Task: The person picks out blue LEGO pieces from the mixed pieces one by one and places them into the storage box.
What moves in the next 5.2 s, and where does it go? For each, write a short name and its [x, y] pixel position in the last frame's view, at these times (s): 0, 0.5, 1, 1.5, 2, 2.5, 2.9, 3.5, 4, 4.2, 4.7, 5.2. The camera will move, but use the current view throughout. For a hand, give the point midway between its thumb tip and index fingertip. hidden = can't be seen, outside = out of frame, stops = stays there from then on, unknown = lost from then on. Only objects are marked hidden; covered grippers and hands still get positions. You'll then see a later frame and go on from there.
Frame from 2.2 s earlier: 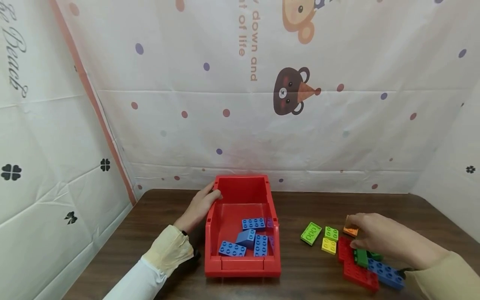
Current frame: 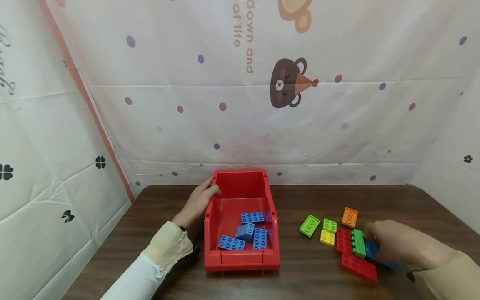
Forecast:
long blue LEGO brick: [379, 256] [363, 229] [341, 207] [320, 188] [306, 175] [294, 168] [278, 165] [260, 170] [256, 176] [254, 180] [252, 187] [249, 191]
right hand: [375, 256] [361, 234] [340, 212] [318, 191] [304, 176] [293, 168] [277, 166] [259, 173] [253, 180] [251, 184] [249, 190] [245, 195]

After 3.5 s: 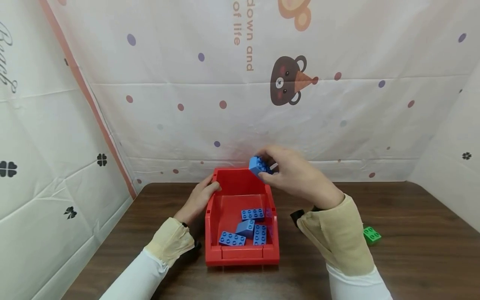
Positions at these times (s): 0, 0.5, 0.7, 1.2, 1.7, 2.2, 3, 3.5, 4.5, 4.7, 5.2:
long blue LEGO brick: [260, 167] [256, 174] [254, 177] [252, 184] [249, 188] [243, 194] [242, 194] [243, 200] [247, 208] stops
right hand: [259, 170] [253, 177] [251, 181] [249, 187] [245, 192] [239, 198] [239, 199] [240, 205] [244, 206] stops

